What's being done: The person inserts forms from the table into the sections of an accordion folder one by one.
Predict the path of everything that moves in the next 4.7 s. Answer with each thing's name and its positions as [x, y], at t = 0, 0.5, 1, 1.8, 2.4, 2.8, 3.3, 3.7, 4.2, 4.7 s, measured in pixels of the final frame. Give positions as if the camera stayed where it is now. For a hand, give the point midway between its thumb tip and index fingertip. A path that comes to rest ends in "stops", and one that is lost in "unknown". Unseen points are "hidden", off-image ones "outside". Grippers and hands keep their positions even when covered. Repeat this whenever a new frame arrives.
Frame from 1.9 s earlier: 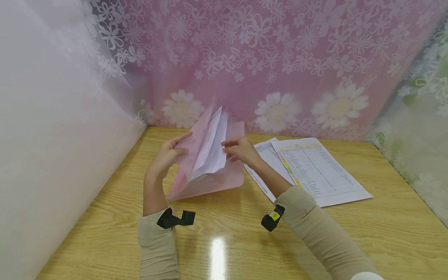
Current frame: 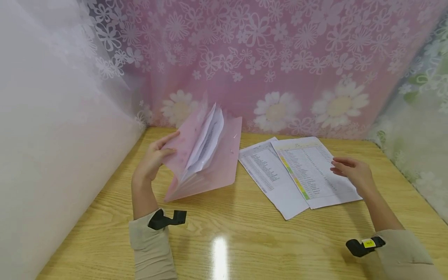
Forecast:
form with yellow and green stripes: [316, 171] [317, 170] [317, 172] [322, 171] [321, 171] [322, 171] [318, 165] [308, 160] [296, 156] [290, 146]
right hand: [336, 161] [358, 180] [359, 187] [353, 196] [352, 180] [350, 182] [348, 176] [341, 172] [330, 167] [326, 154]

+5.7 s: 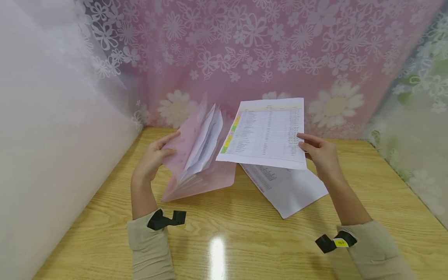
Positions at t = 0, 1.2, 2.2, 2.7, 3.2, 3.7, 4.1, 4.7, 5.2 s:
form with yellow and green stripes: [266, 132] [243, 140] [232, 144] [226, 148] [219, 151] [215, 153] [214, 153] [214, 153] hidden
right hand: [302, 138] [278, 135] [259, 140] [247, 143] [236, 147] [227, 152] [224, 154] [227, 154] [242, 145]

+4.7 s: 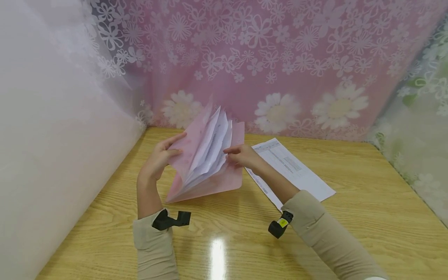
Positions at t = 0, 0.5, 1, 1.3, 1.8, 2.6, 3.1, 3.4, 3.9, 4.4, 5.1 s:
pink accordion folder: [205, 155] [204, 154] [204, 153] [204, 153] [203, 151] [199, 150] [197, 148] stops
white form with gray table: [289, 172] [289, 172] [289, 172] [289, 172] [289, 172] [286, 176] [286, 176] [288, 175] [287, 177] [280, 177] [279, 174]
left hand: [189, 142] [187, 142] [185, 141] [185, 141] [183, 141] [177, 139] stops
right hand: [231, 154] [247, 146] [276, 145] [294, 151] [318, 165] [325, 182] [325, 185] [326, 184] [327, 189] [311, 196] [305, 185]

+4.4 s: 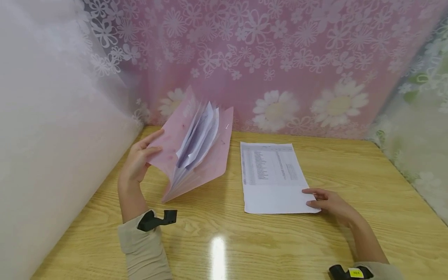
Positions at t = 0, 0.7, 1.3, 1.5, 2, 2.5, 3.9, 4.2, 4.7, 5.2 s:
white form with gray table: [275, 177] [274, 175] [276, 168] [277, 164] [282, 154] [286, 134] [268, 118] [266, 113] [262, 116] [254, 117]
right hand: [310, 195] [304, 184] [304, 179] [305, 176] [312, 167] [319, 146] [300, 121] [298, 117] [294, 118] [283, 117]

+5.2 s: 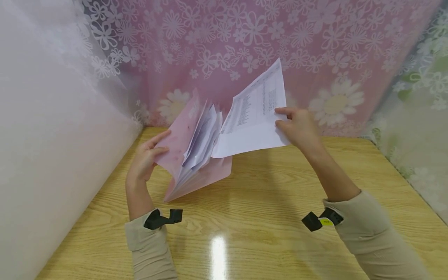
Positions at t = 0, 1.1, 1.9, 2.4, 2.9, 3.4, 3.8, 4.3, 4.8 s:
white form with gray table: [254, 116] [243, 126] [241, 131] [240, 134] [232, 141] [227, 148] [222, 150] [223, 150] [219, 153]
right hand: [282, 117] [270, 125] [268, 127] [267, 128] [256, 135] [242, 141] [234, 144] [240, 144] [232, 152]

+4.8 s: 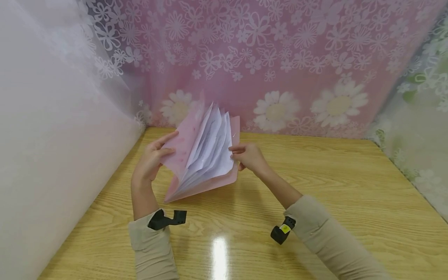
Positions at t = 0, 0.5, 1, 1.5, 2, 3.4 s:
pink accordion folder: [202, 151] [202, 152] [202, 152] [204, 152] [207, 155] [228, 165]
left hand: [181, 140] [183, 141] [184, 140] [184, 140] [190, 141] [251, 169]
right hand: [234, 153] [229, 159] [230, 158] [244, 149] [247, 165] [267, 181]

